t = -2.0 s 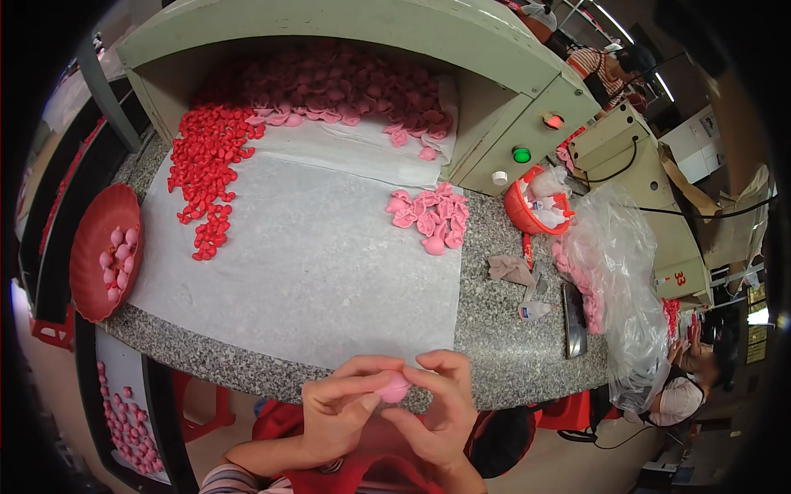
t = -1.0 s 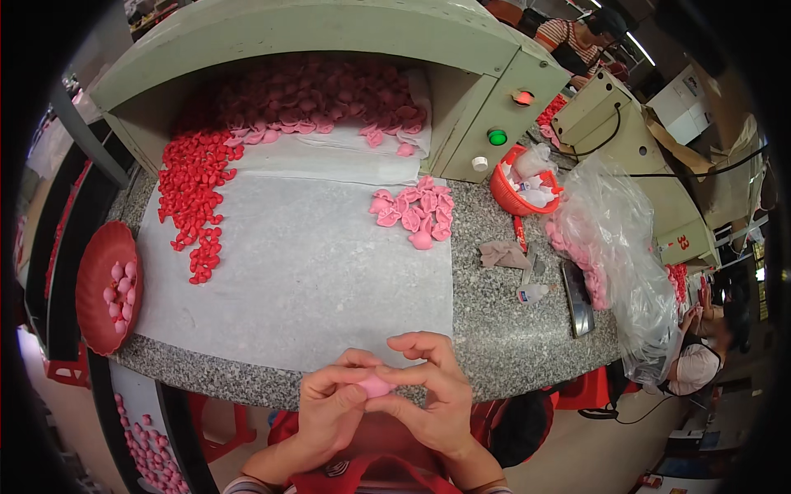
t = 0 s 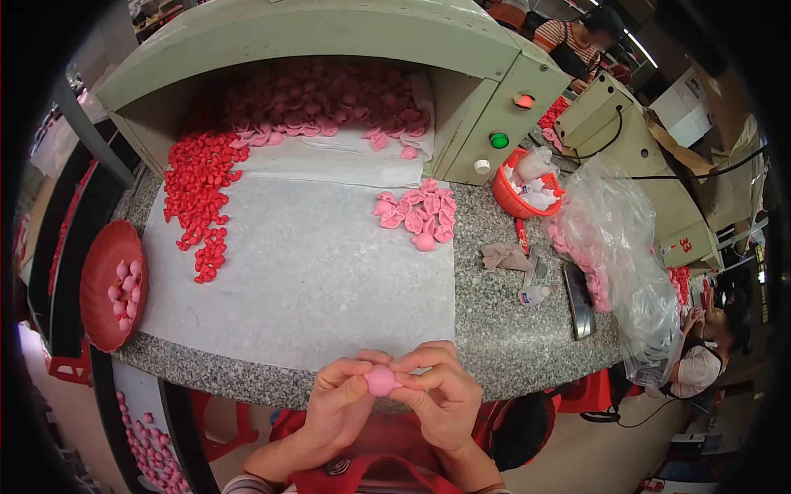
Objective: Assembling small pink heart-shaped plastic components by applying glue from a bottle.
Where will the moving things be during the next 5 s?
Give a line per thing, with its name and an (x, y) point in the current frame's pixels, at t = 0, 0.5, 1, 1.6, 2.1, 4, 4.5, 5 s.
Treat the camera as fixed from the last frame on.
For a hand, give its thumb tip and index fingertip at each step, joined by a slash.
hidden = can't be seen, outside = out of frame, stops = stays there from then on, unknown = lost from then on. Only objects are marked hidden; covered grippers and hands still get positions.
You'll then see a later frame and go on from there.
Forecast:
pink plastic toy body with red feet: (381, 380) (397, 378) (391, 380) (406, 363) (409, 379) (388, 392) (357, 363) (365, 381)
left hand: (355, 383)/(363, 368) (372, 375)/(381, 361) (367, 379)/(385, 369) (389, 387)/(391, 356) (404, 397)/(395, 386) (374, 408)/(389, 390) (340, 367)/(349, 344) (352, 395)/(351, 368)
right hand: (387, 394)/(400, 384) (392, 395)/(409, 379) (416, 362)/(401, 368) (422, 365)/(410, 351) (420, 396)/(422, 370) (402, 372)/(376, 369) (379, 387)/(403, 351) (353, 405)/(366, 362)

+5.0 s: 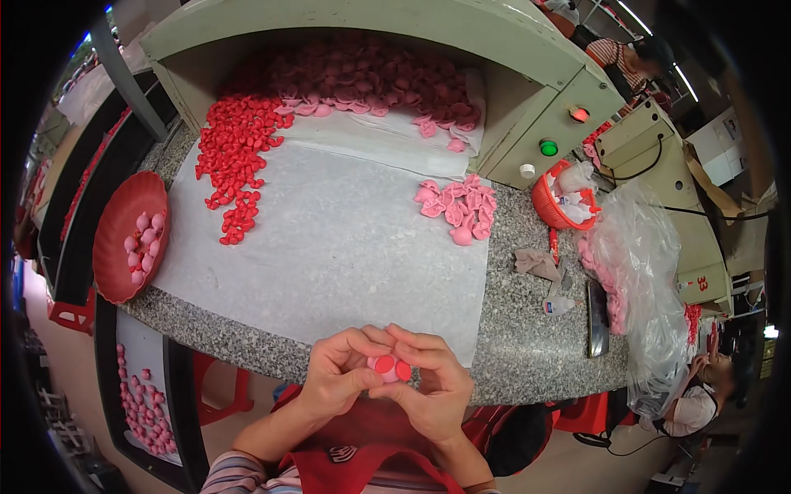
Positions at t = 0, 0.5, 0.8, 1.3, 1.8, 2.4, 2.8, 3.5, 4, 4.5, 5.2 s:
pink plastic toy body with red feet: (391, 367) (391, 364) (398, 384) (395, 384) (406, 387) (415, 399) (413, 399) (395, 377) (380, 337) (381, 340) (384, 342)
left hand: (377, 379)/(379, 352) (375, 378)/(392, 346) (391, 393)/(397, 373) (381, 382)/(384, 372) (397, 393)/(398, 374) (408, 411)/(405, 384) (406, 406)/(400, 384) (381, 371)/(370, 344) (358, 323)/(384, 304) (358, 331)/(379, 315) (357, 317)/(392, 316)
right hand: (372, 390)/(395, 348) (370, 387)/(398, 326) (344, 403)/(387, 320) (353, 375)/(378, 338) (362, 376)/(383, 340) (388, 414)/(402, 375) (385, 408)/(397, 379) (358, 363)/(379, 341) (383, 362)/(409, 345) (388, 356)/(404, 352) (396, 361)/(406, 329)

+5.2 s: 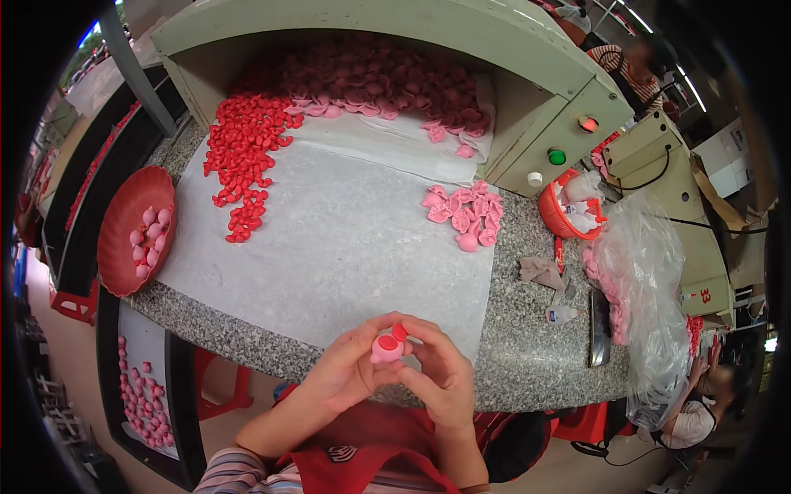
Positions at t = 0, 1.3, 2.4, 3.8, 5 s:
pink plastic toy body with red feet: (388, 346) (384, 375) (381, 360) (384, 355) (392, 355)
left hand: (362, 320)/(397, 320) (378, 401)/(393, 357) (365, 371)/(388, 343) (363, 361)/(391, 340) (367, 343)/(409, 343)
right hand: (399, 365)/(410, 334) (376, 396)/(404, 351) (377, 381)/(402, 372) (382, 372)/(403, 368) (382, 366)/(403, 356)

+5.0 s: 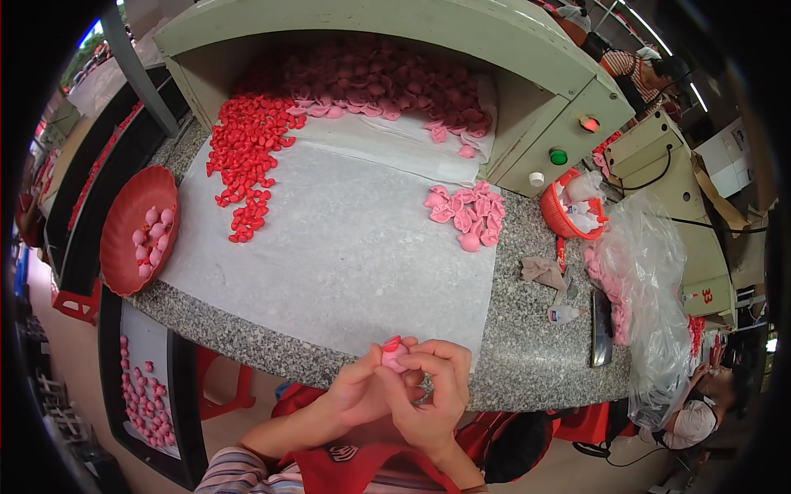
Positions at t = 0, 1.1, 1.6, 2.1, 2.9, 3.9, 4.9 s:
left hand: (368, 343)/(409, 342) (378, 360)/(396, 336) (381, 335)/(411, 341) (380, 376)/(401, 351) (381, 375)/(400, 349) (387, 370)/(399, 339) (385, 382)/(393, 336)
right hand: (383, 366)/(404, 355) (396, 369)/(397, 357) (410, 361)/(421, 326) (392, 380)/(389, 346) (392, 383)/(388, 348) (401, 374)/(404, 335) (392, 381)/(402, 348)

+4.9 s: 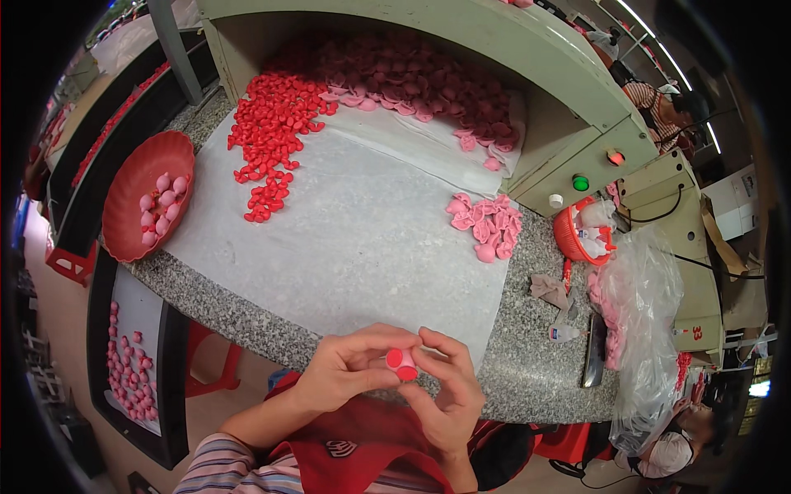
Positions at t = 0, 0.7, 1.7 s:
left hand: (395, 381)/(409, 336) (386, 381)/(408, 349) (387, 379)/(412, 359)
right hand: (402, 381)/(416, 349) (409, 382)/(394, 346) (405, 378)/(395, 351)

